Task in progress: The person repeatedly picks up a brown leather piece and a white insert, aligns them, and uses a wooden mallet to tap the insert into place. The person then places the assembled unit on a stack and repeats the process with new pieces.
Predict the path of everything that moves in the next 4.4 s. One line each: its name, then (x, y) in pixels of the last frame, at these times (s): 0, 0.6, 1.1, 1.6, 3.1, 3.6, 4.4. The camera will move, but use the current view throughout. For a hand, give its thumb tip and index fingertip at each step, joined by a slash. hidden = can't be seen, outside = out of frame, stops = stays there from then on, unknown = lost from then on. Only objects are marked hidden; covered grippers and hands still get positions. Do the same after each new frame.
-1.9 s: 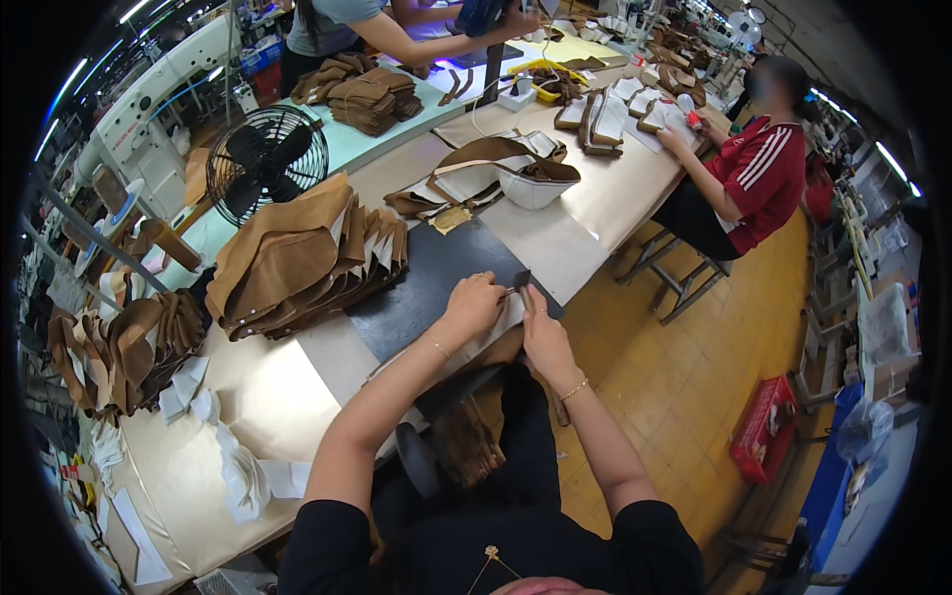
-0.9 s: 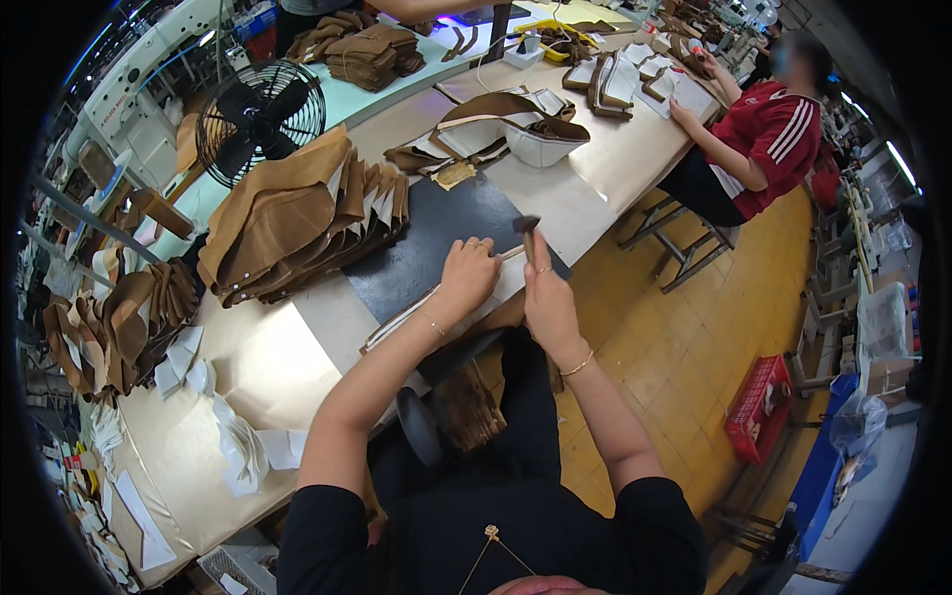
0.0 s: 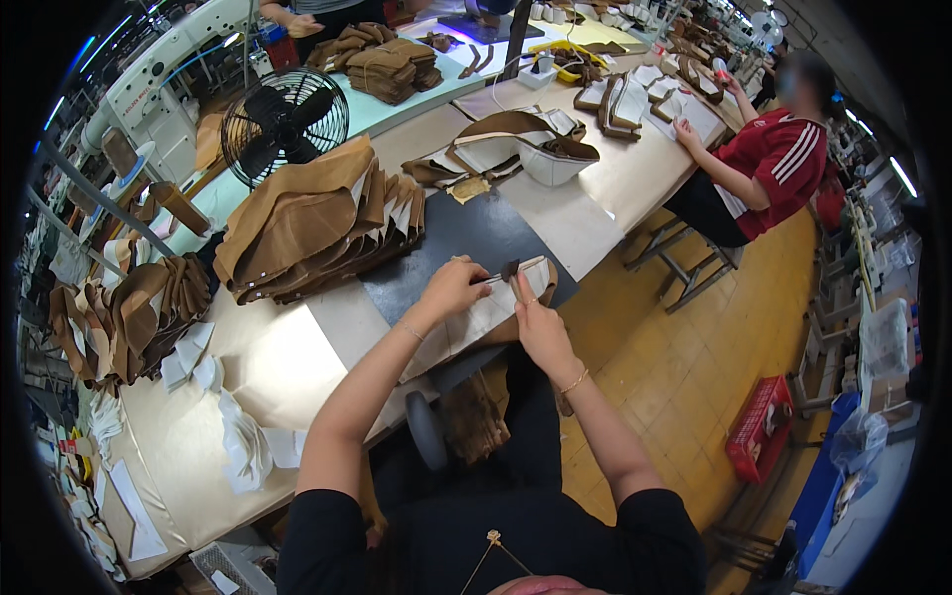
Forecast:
wooden-handled hammer: (537, 330) (535, 323) (522, 326) (521, 335) (503, 351) (498, 355) (496, 359)
left hand: (487, 289)/(485, 279) (484, 296)/(481, 288) (469, 300)/(469, 296) (461, 305)/(461, 296) (452, 319)/(451, 311) (439, 331)/(438, 326) (445, 321)/(443, 318)
right hand: (518, 306)/(525, 270) (513, 298)/(523, 257) (502, 307)/(512, 268) (496, 315)/(500, 277) (479, 330)/(480, 292) (473, 332)/(473, 292) (469, 335)/(471, 292)

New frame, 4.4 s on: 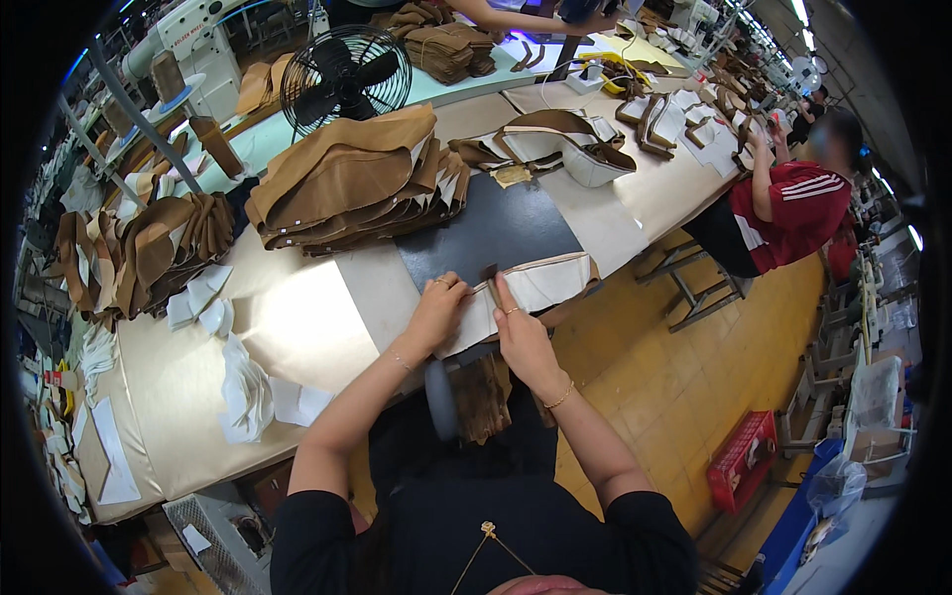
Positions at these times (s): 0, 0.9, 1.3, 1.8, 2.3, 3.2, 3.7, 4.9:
wooden-handled hammer: (519, 339) (526, 343) (531, 335) (522, 340) (515, 346) (533, 325) (520, 346) (504, 301)
brown leather shoe upper with white lining: (509, 297) (519, 297) (519, 296) (522, 294) (520, 295) (541, 286) stops
left hand: (470, 296)/(468, 294) (477, 297)/(475, 294) (475, 297)/(472, 293) (471, 298)/(471, 295) (461, 305)/(460, 299) (482, 300)/(482, 292) (471, 309)/(474, 302) (383, 352)/(383, 345)
right hand: (496, 311)/(504, 271) (507, 316)/(515, 280) (510, 308)/(521, 269) (501, 316)/(507, 280) (494, 324)/(500, 286) (516, 300)/(526, 262) (502, 322)/(510, 286) (494, 277)/(513, 240)

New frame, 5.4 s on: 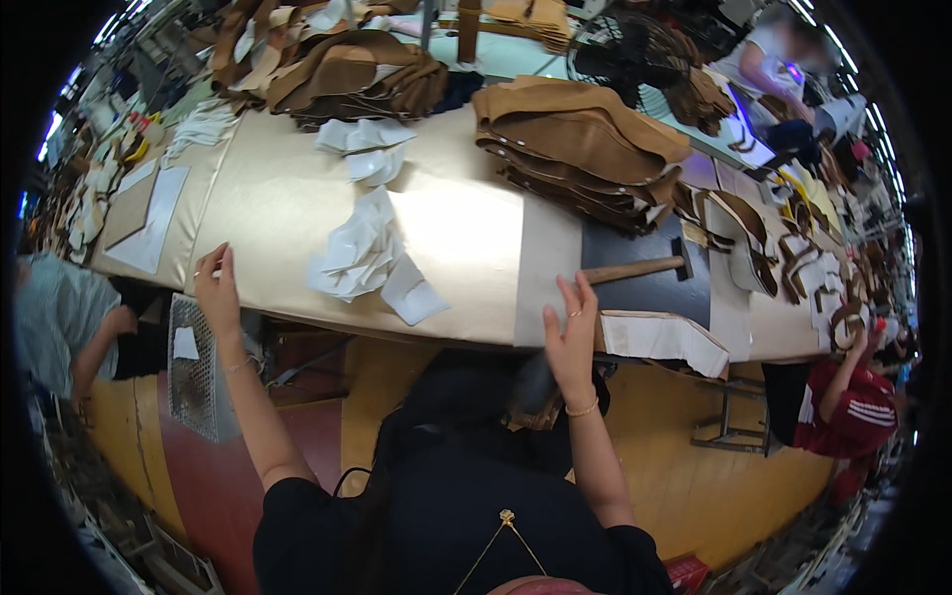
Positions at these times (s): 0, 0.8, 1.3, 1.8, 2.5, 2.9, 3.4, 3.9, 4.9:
brown leather shoe upper with white lining: (665, 339) (665, 339) (665, 339) (665, 339) (665, 339) (665, 339) (718, 287) (641, 335) (626, 333)
white insert: (186, 344) hidden hidden hidden (594, 407) (700, 436) (708, 442) (639, 391) (611, 383)
left hand: (226, 251)/(225, 245) (261, 228)/(253, 215) (274, 235)/(266, 225) (249, 231)/(244, 227) (614, 386)/(615, 401) (667, 332)/(674, 349) (711, 256)/(710, 242) (614, 341)/(614, 356) (609, 379)/(611, 377)
right hand: (551, 306)/(563, 276) (522, 317)/(522, 306) (521, 316)/(520, 308) (520, 315)/(519, 306) (626, 411)/(642, 389) (695, 424)/(697, 420) (700, 429)/(702, 424) (645, 382)/(647, 381) (625, 380)/(633, 379)

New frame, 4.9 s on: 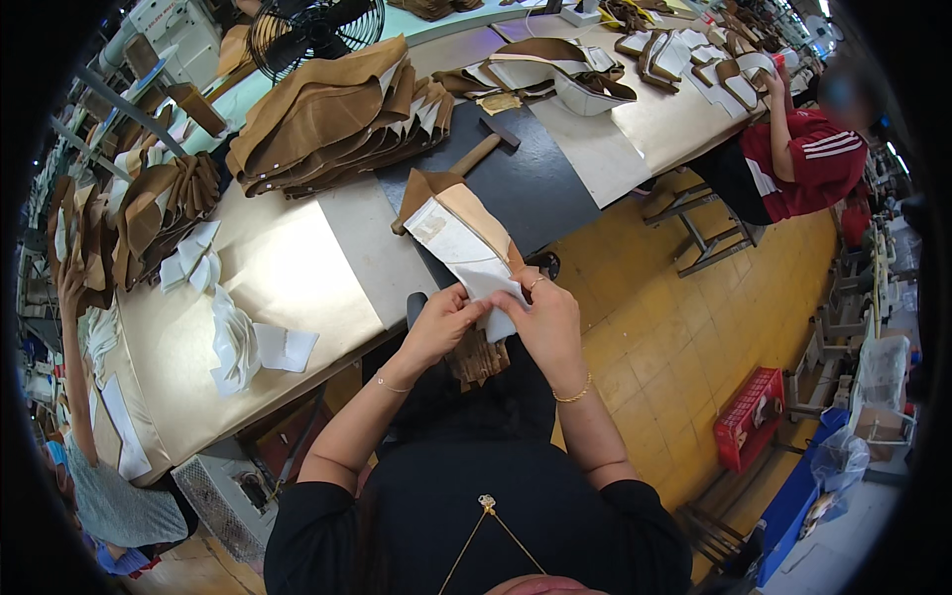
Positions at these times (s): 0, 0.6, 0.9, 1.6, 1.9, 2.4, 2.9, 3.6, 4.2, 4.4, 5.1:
brown leather shoe upper with white lining: (469, 248) (470, 253) (470, 252) (465, 251) (464, 251) (463, 250) (473, 246) (514, 295) (525, 345) (539, 339) (575, 327)
white insert: (492, 302) (481, 315) (480, 329) (483, 306) (479, 303) (476, 303) (475, 299) (495, 347) (496, 332) (511, 327) (554, 309)
left hand: (488, 300)/(496, 293) (466, 309)/(475, 304) (470, 308)/(482, 295) (478, 304)/(482, 296) (485, 303)/(486, 293) (478, 297)/(478, 285) (484, 290)/(482, 277) (504, 355)/(514, 318) (495, 336)/(489, 310) (502, 334)/(496, 314) (531, 337)/(528, 307)
right hand: (498, 292)/(512, 283) (506, 272)/(511, 282) (510, 274)/(515, 282) (494, 300)/(508, 290) (492, 294)/(507, 288) (516, 274)/(516, 290) (510, 277)/(512, 286) (536, 254)/(522, 242) (516, 305)/(540, 287) (531, 301)/(551, 288) (581, 283)/(589, 267)

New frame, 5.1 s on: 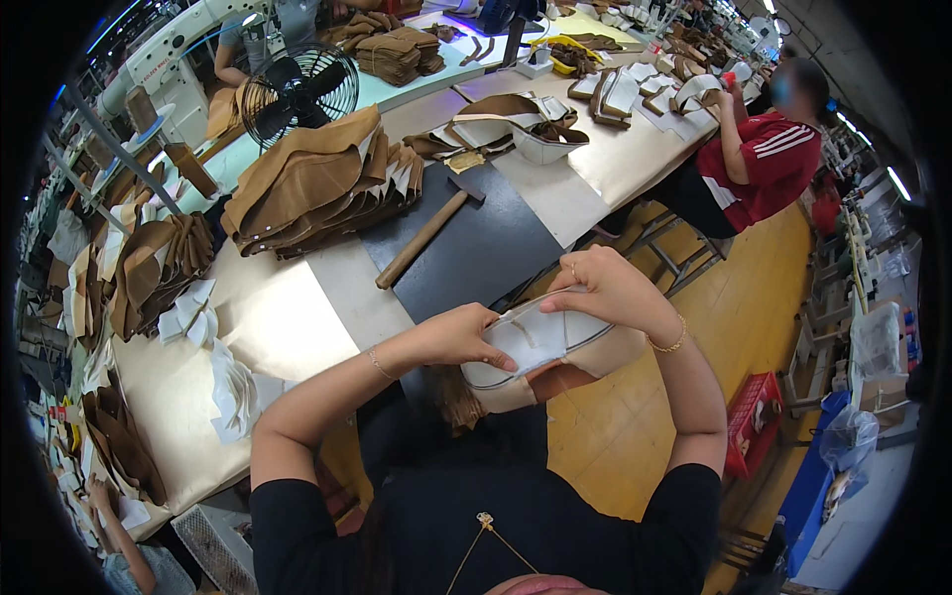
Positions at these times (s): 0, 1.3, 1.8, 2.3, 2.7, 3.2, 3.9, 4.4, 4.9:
wooden-handled hammer: (425, 235) (425, 235) (425, 235) (425, 235) (425, 235) (434, 236) (492, 322) (461, 348) (476, 371)
brown leather shoe upper with white lining: (547, 353) (408, 351) (405, 352) (403, 359) (400, 356) (409, 359) stops
left hand: (509, 367)/(504, 342) (401, 397)/(388, 353) (439, 394)/(389, 361) (449, 402)/(398, 370) unknown
right hand: (545, 310)/(552, 297) (459, 371)/(430, 342) (457, 382)/(431, 345) (414, 361)/(423, 350) (409, 365)/(424, 348) (426, 218)/(442, 208) (465, 321)/(459, 296) (434, 356)/(409, 324) (447, 375)/(417, 345)

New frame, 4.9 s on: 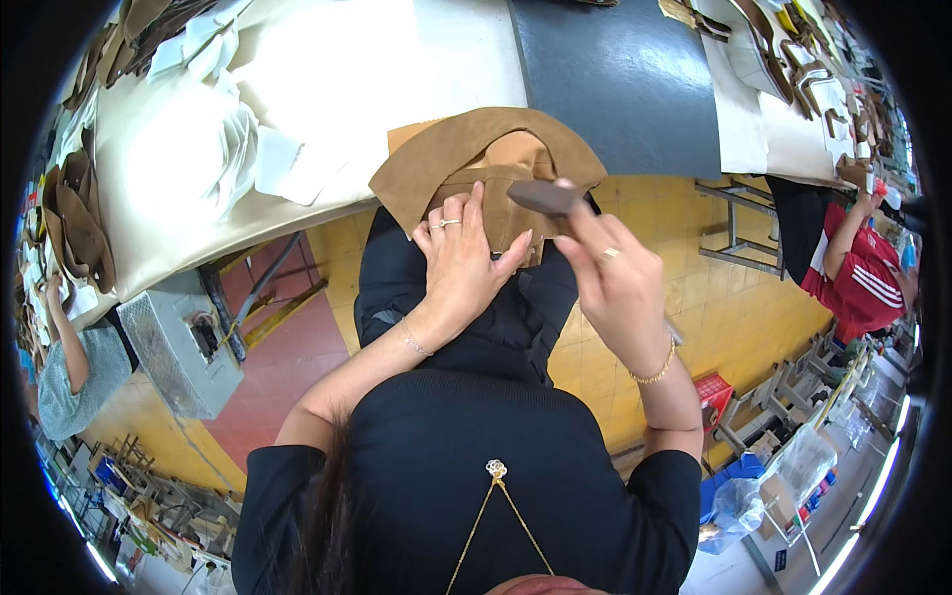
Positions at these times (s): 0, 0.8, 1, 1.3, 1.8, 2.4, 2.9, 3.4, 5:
wooden-handled hammer: (602, 260) (590, 283) (593, 296) (588, 311) (605, 272) (652, 108) stops
brown leather shoe upper with white lining: (489, 177) (494, 172) (494, 175) (494, 174) (497, 174) (508, 164) (497, 183) (495, 181) hidden
left hand: (518, 241)/(475, 183) (509, 255)/(477, 180) (511, 258)/(472, 185) (520, 250)/(473, 185) (516, 256)/(470, 185) (490, 221)/(490, 156) (478, 264)/(465, 199) (383, 195)/(389, 190) (98, 245)/(97, 239)
right hand: (560, 240)/(555, 184) (545, 269)/(528, 223) (549, 276)/(532, 231) (553, 294)/(526, 262) (573, 242)/(576, 198) (520, 205)/(536, 141) (528, 265)/(515, 223) (594, 214)/(577, 203) (417, 175)/(418, 156)

